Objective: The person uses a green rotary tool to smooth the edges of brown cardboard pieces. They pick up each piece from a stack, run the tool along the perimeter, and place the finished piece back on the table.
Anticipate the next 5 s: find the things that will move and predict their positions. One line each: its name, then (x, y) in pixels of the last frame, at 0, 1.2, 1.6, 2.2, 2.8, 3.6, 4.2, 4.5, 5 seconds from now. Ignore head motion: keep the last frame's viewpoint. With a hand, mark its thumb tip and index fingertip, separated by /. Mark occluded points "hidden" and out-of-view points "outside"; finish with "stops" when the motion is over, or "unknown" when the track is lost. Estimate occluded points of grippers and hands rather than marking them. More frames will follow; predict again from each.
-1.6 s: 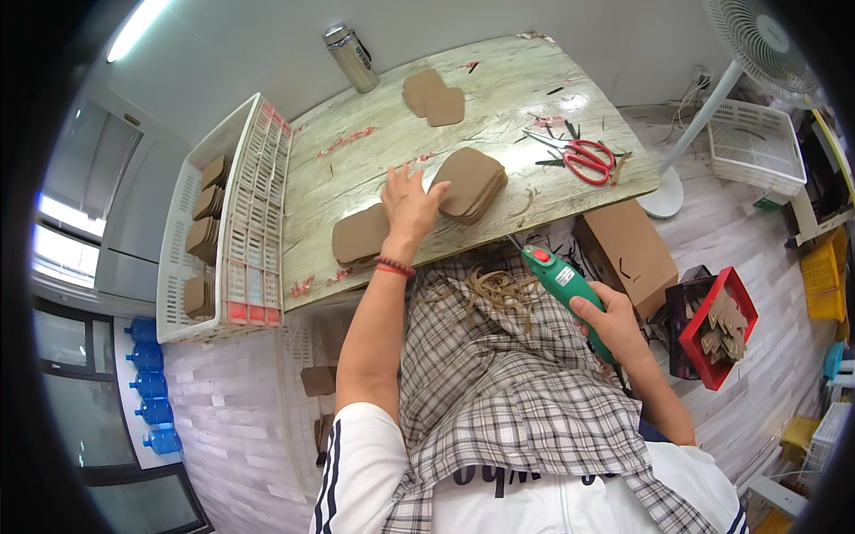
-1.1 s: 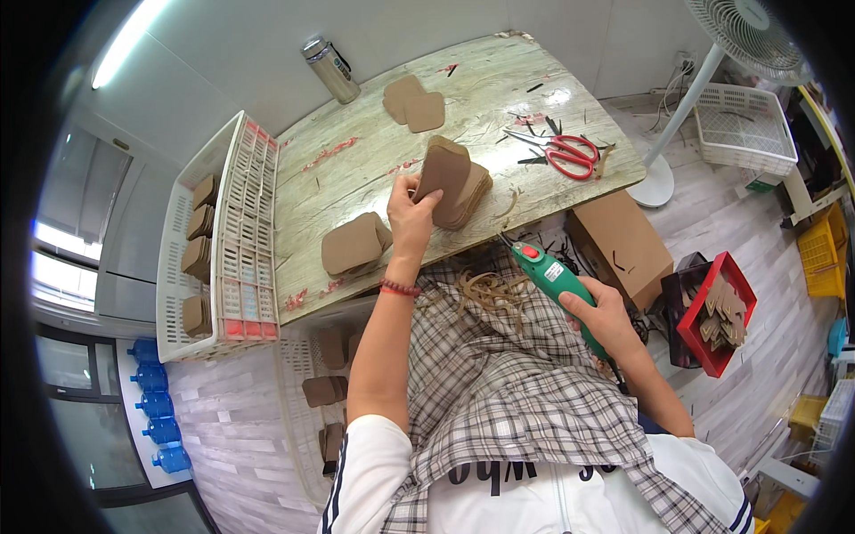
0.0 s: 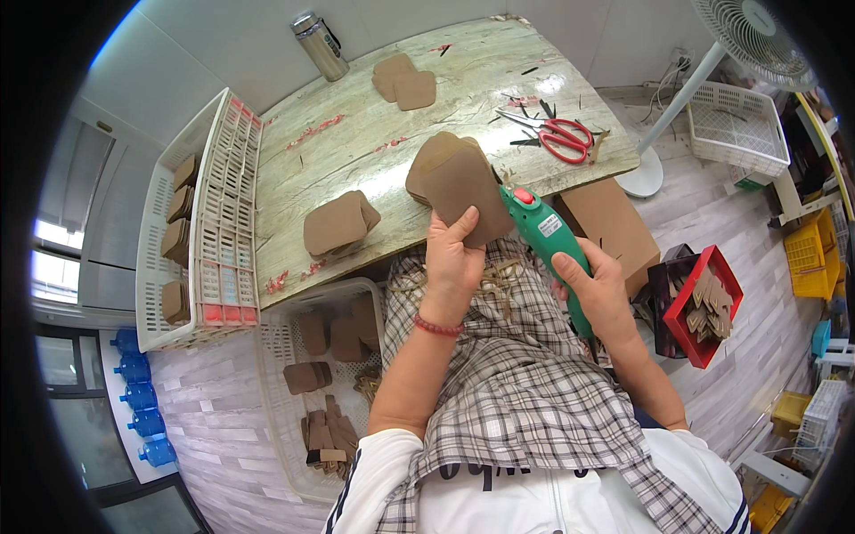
green rotary tool: (553, 236) (562, 271) (569, 278) (566, 290) (551, 288) (527, 276) (534, 277) (556, 268) (566, 275)
brown cardboard piece: (466, 195) (487, 265) (458, 260) (458, 272) (474, 287) (447, 274) (401, 253) (321, 226) (334, 224)
left hand: (474, 208)/(459, 185) (474, 274)/(486, 246) (447, 254)/(437, 241) (450, 261)/(444, 246) (473, 280)/(473, 258) (439, 266)/(436, 206) (385, 242)/(382, 198) (301, 228)/(294, 213) (415, 177)/(394, 160)
right hand: (555, 258)/(552, 253) (570, 290)/(566, 281) (580, 292)/(574, 291) (577, 304)/(573, 301) (562, 304)/(560, 296) (537, 291)/(532, 285) (544, 298)/(539, 289) (562, 289)/(557, 283) (563, 291)/(560, 285)

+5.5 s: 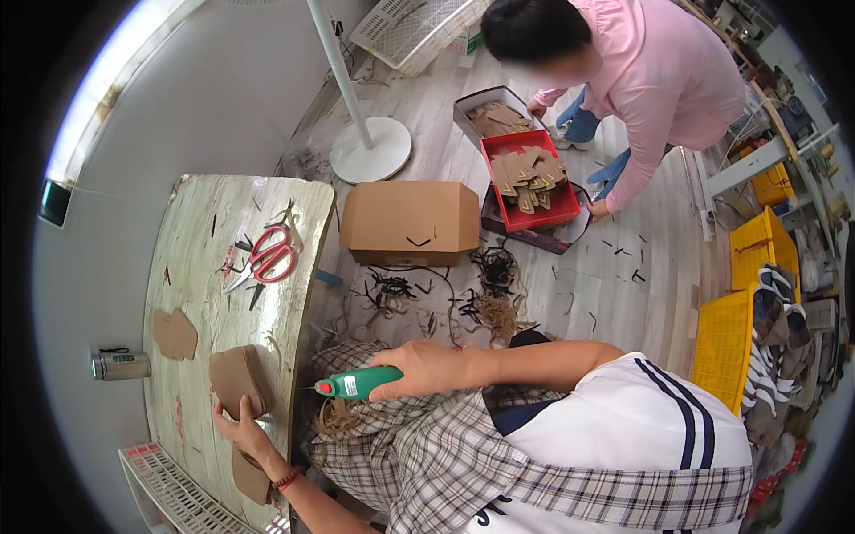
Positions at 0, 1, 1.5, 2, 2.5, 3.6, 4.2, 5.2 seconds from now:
green rotary tool: (363, 383) (350, 360) (324, 385) (316, 374) (323, 357) (360, 383) (372, 397) (346, 385)
brown cardboard piece: (232, 379) (221, 403) (229, 414) (245, 404) (272, 400) (304, 439) (311, 456) (250, 480)
left hand: (241, 397)/(221, 399) (241, 402)/(227, 394) (242, 408)/(232, 393) (264, 396)/(252, 382) (292, 394)/(273, 380) (311, 434)/(295, 428) (306, 440)/(296, 434) (242, 484)/(224, 486)
right hand: (377, 397)/(377, 372) (366, 377)/(365, 358) (336, 401)/(337, 384) (326, 392)/(330, 374) (334, 372)/(341, 360) (373, 394)/(373, 377) (384, 407)/(386, 391) (359, 395)/(361, 383)

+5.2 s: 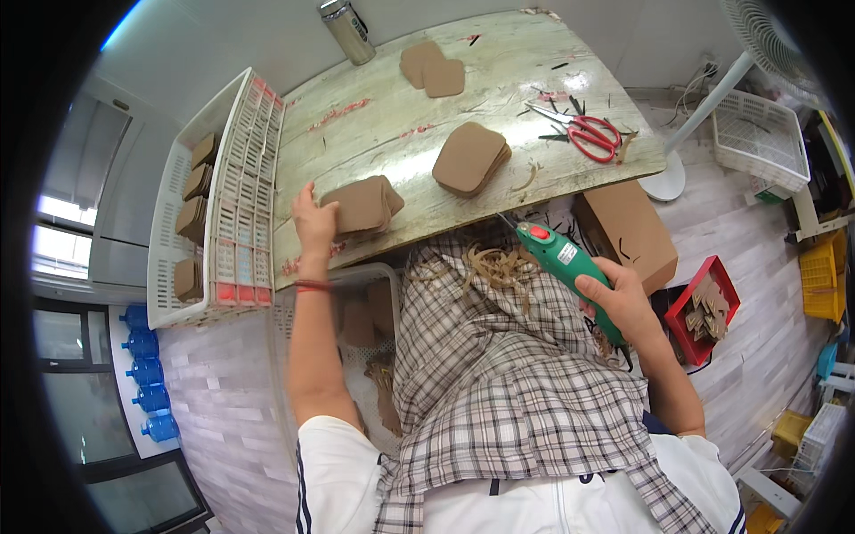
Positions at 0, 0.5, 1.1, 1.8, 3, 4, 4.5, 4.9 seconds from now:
green rotary tool: (572, 264) (583, 264) (580, 245) (595, 224) (586, 269) (588, 288) (576, 294) (561, 285)
brown cardboard piece: (469, 156) (490, 146) (486, 147) (527, 183) (506, 252) (477, 261) (486, 277) (494, 291)
left hand: (330, 202)/(312, 185) (468, 168)/(444, 153) (475, 170)/(463, 152) (524, 207)/(512, 182) (484, 264)/(493, 241) (460, 248)/(456, 236) (476, 262)/(473, 247) (488, 281)/(492, 254)
right hand: (578, 281)/(574, 276) (589, 282)/(586, 276) (583, 265)/(577, 257) (596, 242)/(591, 239) (595, 286)/(588, 282) (597, 305)/(593, 297) (587, 313)/(583, 304) (572, 305)/(568, 293)

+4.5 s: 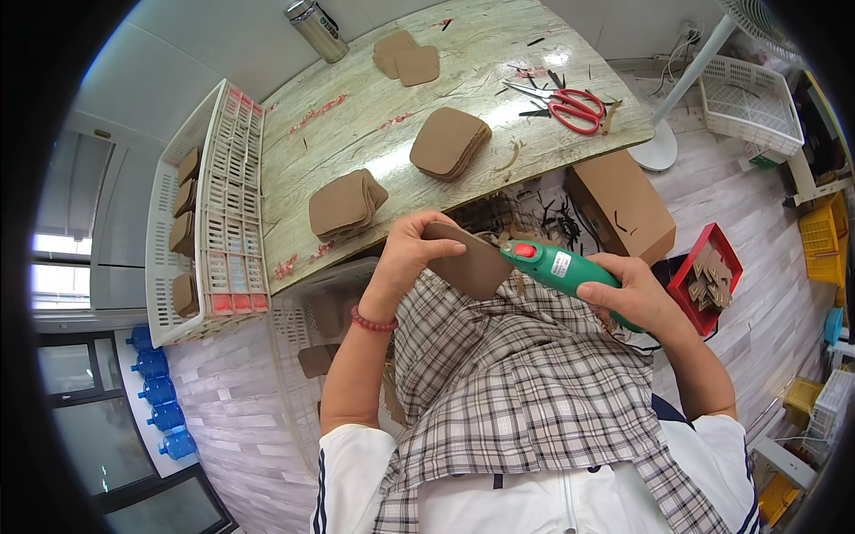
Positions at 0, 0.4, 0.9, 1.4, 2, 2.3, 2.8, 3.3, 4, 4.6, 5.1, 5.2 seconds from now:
green rotary tool: (568, 272) (551, 264) (562, 239) (572, 241) (560, 218) (556, 214) (564, 194) (589, 212) (572, 237) (574, 258) (566, 270) (563, 270)
brown cardboard piece: (470, 263) (481, 276) (332, 202) stops
brown cardboard piece: (446, 140) (446, 140) (446, 140) (449, 134) (427, 134) (438, 139) (483, 160) (481, 182) (495, 229) (452, 248) (462, 263) (466, 265)
left hand: (461, 248)/(457, 234) (476, 266)/(478, 238) (318, 198)/(309, 178) (440, 154)/(414, 137) (434, 155)/(422, 140) (443, 155)/(434, 140) (491, 175)/(479, 155) (478, 196)/(469, 170) (484, 243)/(486, 216) (437, 230)/(431, 217) (454, 246)/(452, 232) (458, 248)/(456, 234)
right hand: (580, 292)/(577, 282) (563, 284)/(559, 272) (571, 254)/(565, 249) (581, 257)/(576, 252) (565, 236)/(561, 231) (559, 233)/(556, 228) (566, 213)/(564, 209) (598, 227)/(590, 227) (581, 257)/(578, 245) (585, 272)/(580, 270) (578, 286)/(574, 278) (574, 285)/(572, 279)

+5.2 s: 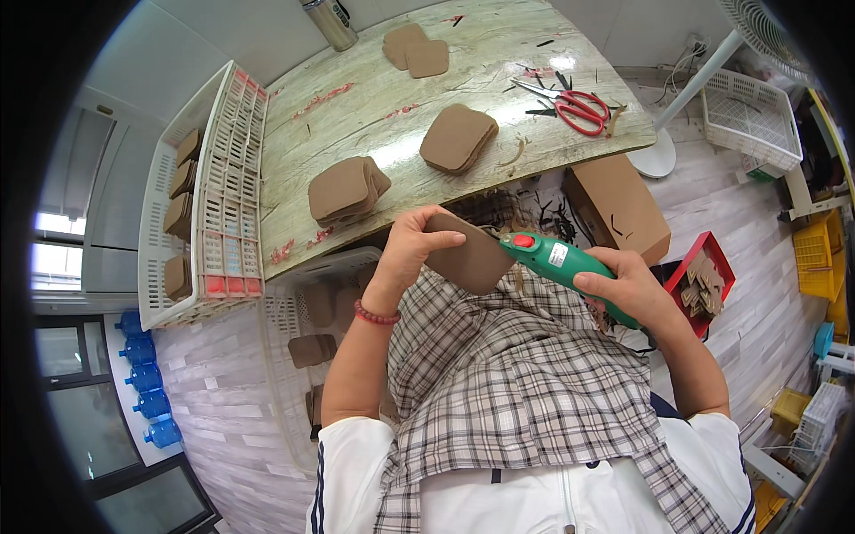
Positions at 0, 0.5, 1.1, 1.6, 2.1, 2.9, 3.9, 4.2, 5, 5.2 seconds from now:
green rotary tool: (565, 264) (530, 250) (569, 234) (568, 229) (564, 219) (568, 206) (574, 261) (559, 251) stops
brown cardboard piece: (469, 255) (477, 275) (335, 185) stops
brown cardboard piece: (457, 136) (457, 136) (457, 136) (465, 119) (448, 129) (458, 162) (458, 239) (467, 250) (436, 244) (439, 246)
left hand: (461, 238)/(459, 225) (472, 257)/(474, 233) (424, 142)/(399, 126) (455, 146)/(436, 140) (450, 151)/(436, 135) (478, 176)/(459, 146) (453, 247)/(459, 213) (461, 264)/(471, 235) (432, 250)/(428, 232) (434, 247)/(433, 225)
right hand: (575, 279)/(572, 274) (541, 265)/(538, 261) (577, 246)/(571, 247) (576, 242)/(572, 244) (566, 237)/(562, 229) (572, 230)/(566, 222) (582, 286)/(580, 260) (568, 273)/(565, 262) stops

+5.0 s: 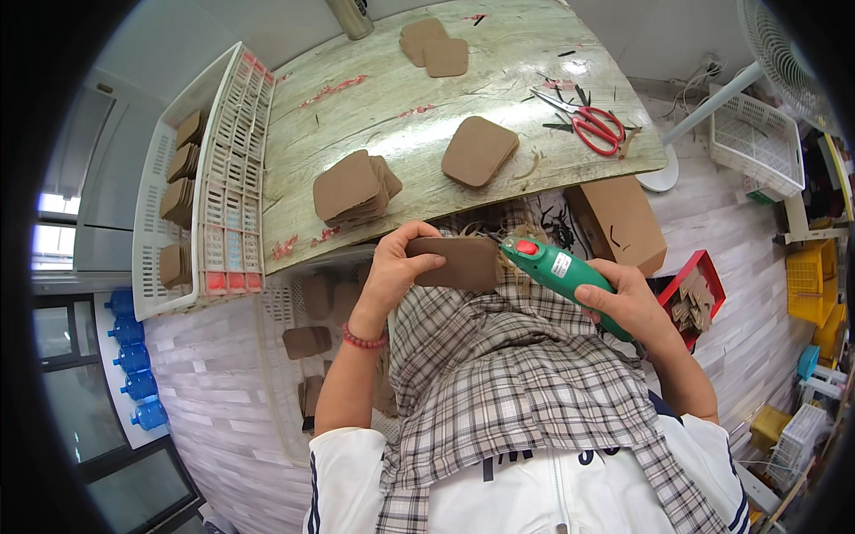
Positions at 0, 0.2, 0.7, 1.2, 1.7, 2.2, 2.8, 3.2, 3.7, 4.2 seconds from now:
green rotary tool: (568, 275) (565, 277) (558, 279) (540, 265) (562, 236) (578, 243) (570, 219) (562, 216) (565, 196) (590, 203)
brown cardboard piece: (454, 263) (458, 267) (463, 263) (473, 274) (340, 186) stops
brown cardboard piece: (480, 151) (480, 151) (480, 151) (480, 151) (480, 151) (477, 150) (445, 125) (446, 128) (479, 147) (482, 165)
left hand: (443, 260)/(440, 243) (445, 258)/(446, 237) (452, 250)/(445, 229) (464, 262)/(472, 217) (321, 184)/(311, 169) (471, 162)/(439, 145) (445, 140)/(430, 126) (444, 143)/(432, 128) (480, 162)/(467, 140) (477, 182)/(467, 155)
right hand: (576, 292)/(571, 282) (573, 295)/(568, 281) (567, 298)/(563, 283) (550, 282)/(545, 270) (569, 248)/(566, 249) (584, 260)/(581, 255) (572, 238)/(568, 230) (566, 237)/(560, 233) (570, 216)/(564, 207) (602, 219)/(592, 222)

